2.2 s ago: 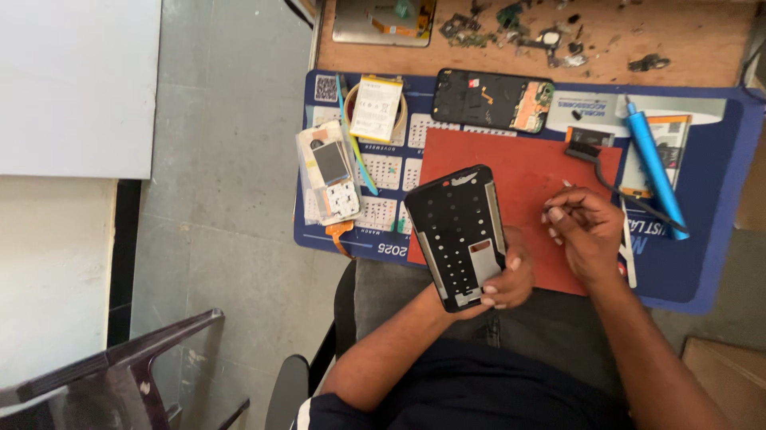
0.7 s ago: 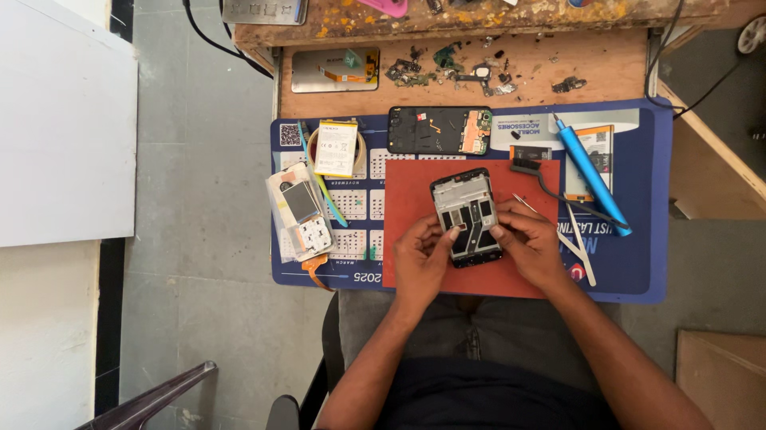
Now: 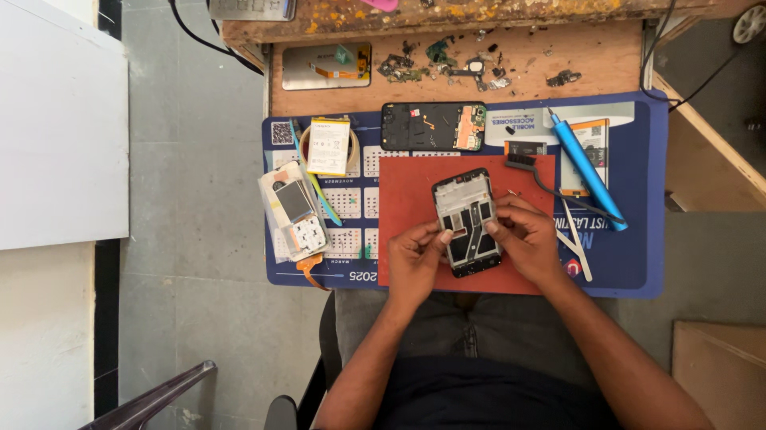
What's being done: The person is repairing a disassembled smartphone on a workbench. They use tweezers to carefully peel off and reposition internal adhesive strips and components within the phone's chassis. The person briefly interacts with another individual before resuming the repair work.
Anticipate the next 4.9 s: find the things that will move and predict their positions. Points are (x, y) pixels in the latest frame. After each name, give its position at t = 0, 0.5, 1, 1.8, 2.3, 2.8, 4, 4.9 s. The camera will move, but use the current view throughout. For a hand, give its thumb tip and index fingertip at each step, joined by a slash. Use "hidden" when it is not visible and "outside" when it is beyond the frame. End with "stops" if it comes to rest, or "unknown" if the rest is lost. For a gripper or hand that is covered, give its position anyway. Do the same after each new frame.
black and silver phone chassis: (468, 222) (478, 230) (478, 229) (475, 231) (475, 233) (473, 235) (454, 240) (443, 233)
left hand: (447, 232)/(454, 222) (454, 235)/(461, 228) (452, 235)/(460, 232) (449, 233)/(456, 227) (447, 230)/(457, 230) (444, 230)/(454, 231) (424, 222)/(423, 219) (411, 232)/(407, 232)
right hand: (487, 225)/(480, 215) (503, 234)/(496, 231) (504, 234)/(497, 231) (502, 238)/(495, 234) (503, 239)/(495, 234) (502, 241)/(495, 236) (477, 234)/(476, 226) (427, 241)/(427, 234)

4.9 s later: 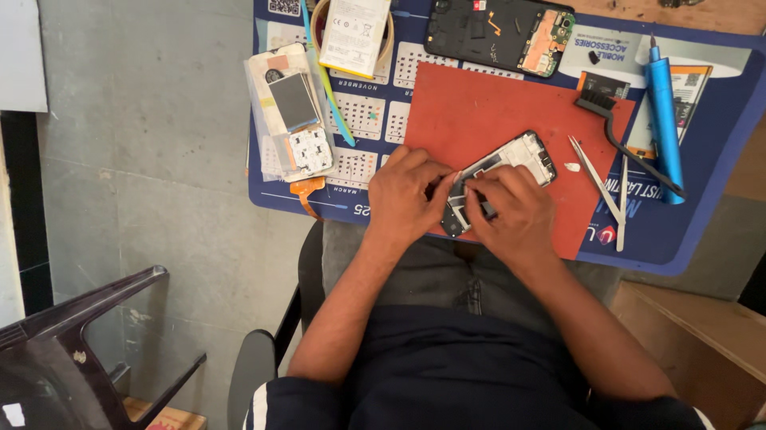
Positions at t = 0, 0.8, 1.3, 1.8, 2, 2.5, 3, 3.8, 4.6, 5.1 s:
left hand: (454, 176)/(449, 175) (459, 176)/(451, 173) (458, 187)/(452, 183) (461, 177)/(462, 162) (460, 179)/(461, 163) (455, 185)/(471, 176) (478, 180)/(490, 167) (475, 173)/(490, 159) stops
right hand: (470, 190)/(473, 182) (501, 176)/(505, 166) (494, 192)/(492, 183) (511, 166)/(517, 161) (523, 164)/(529, 159) (512, 168)/(512, 163) (519, 169)/(514, 162) (522, 170)/(518, 162) (529, 166)/(532, 163) (517, 169)/(520, 160)

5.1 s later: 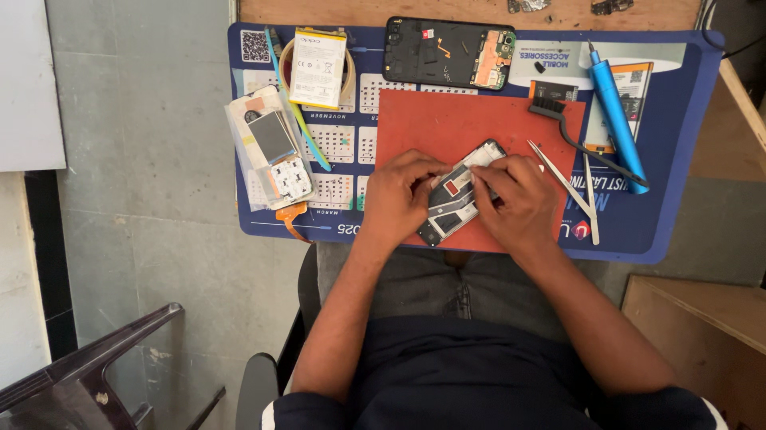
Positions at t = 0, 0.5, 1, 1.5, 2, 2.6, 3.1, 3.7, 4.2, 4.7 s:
left hand: (433, 180)/(447, 168) (429, 180)/(447, 167) (429, 180)/(444, 167) (430, 180)/(444, 168) (432, 181)/(444, 169) (412, 193)/(410, 178) (407, 197)/(410, 194) stops
right hand: (476, 176)/(476, 168) (471, 175)/(473, 172) (466, 177)/(466, 172) (468, 175)/(470, 169) (467, 178)/(469, 172) (453, 194)/(450, 186) (432, 205)/(427, 198) (447, 209)/(432, 205) (446, 211)/(432, 204) (452, 219)/(437, 212)

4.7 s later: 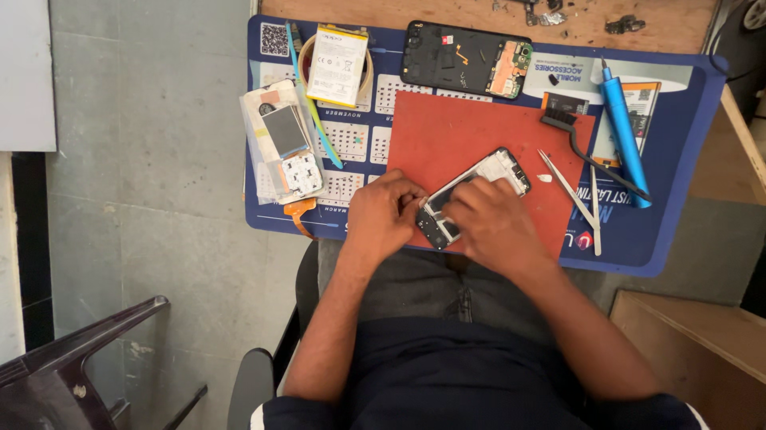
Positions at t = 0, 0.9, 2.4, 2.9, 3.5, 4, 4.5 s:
black and silver phone chassis: (473, 198) (468, 200) (473, 181) (462, 191) (455, 185) (446, 179) (465, 169)
left hand: (419, 201)/(422, 198) (419, 202)/(420, 199) (459, 180)/(452, 165) (450, 185)/(452, 184) (442, 177)/(437, 155) (436, 179)/(408, 127) (443, 178)/(424, 140)
right hand: (461, 224)/(447, 216) (500, 224)/(482, 223) (495, 192)/(503, 158) (491, 199)/(490, 166) (482, 197)/(492, 155) (452, 219)/(485, 158) (478, 205)/(531, 147)

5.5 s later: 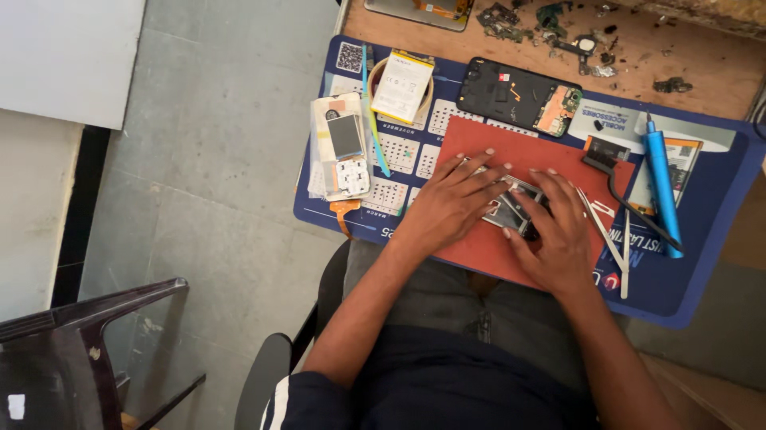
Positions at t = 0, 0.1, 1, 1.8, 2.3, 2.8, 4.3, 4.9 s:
black and silver phone chassis: (498, 201) (497, 199) (487, 198) (490, 199) (496, 199) (496, 199) (535, 281) (540, 286)
left hand: (490, 210)/(507, 181) (492, 211)/(507, 180) (480, 225)/(506, 170) (482, 231)/(504, 166) (478, 204)/(472, 166) (485, 208)/(486, 178) (497, 278)/(517, 274) (493, 283)/(521, 286)
right hand: (506, 229)/(516, 193) (507, 226)/(518, 188) (499, 231)/(521, 177) (496, 232)/(523, 174) (501, 230)/(530, 177) (499, 229)/(528, 177) (524, 296)/(559, 299) (536, 309)/(559, 311)

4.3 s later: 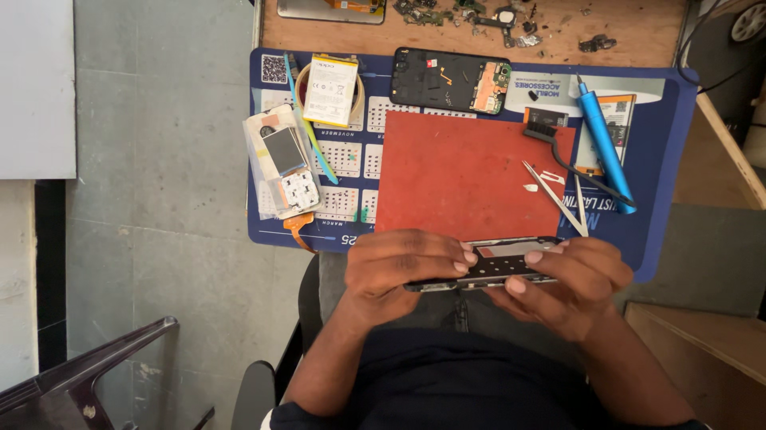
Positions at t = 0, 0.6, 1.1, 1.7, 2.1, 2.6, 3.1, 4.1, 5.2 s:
black and silver phone chassis: (483, 265) (489, 269) (495, 246) (464, 220) (475, 225) (466, 224) (467, 224) (464, 217) (468, 192)
pointed metal tweezers: (555, 198) (555, 198) (555, 198) (549, 189) (559, 194) (502, 233) (498, 229) hidden (534, 171)
black cleaning brush: (567, 167) (567, 167) (567, 167) (567, 167) (567, 168) (547, 168) stops
left hand: (445, 270)/(460, 264) (443, 275)/(466, 275) (421, 258)/(449, 247) (410, 227)/(441, 214) (428, 229)/(448, 221) (422, 231)/(448, 221) (431, 226)/(449, 219) (424, 222)/(447, 209) (151, 243)/outside
right hand: (480, 280)/(508, 280) (495, 291)/(511, 291) (556, 258)/(580, 251) (540, 195)/(547, 184) (541, 188)/(547, 180) (500, 239)/(501, 230) (500, 232)/(500, 228) (494, 226)/(497, 221) (536, 166)/(543, 154)

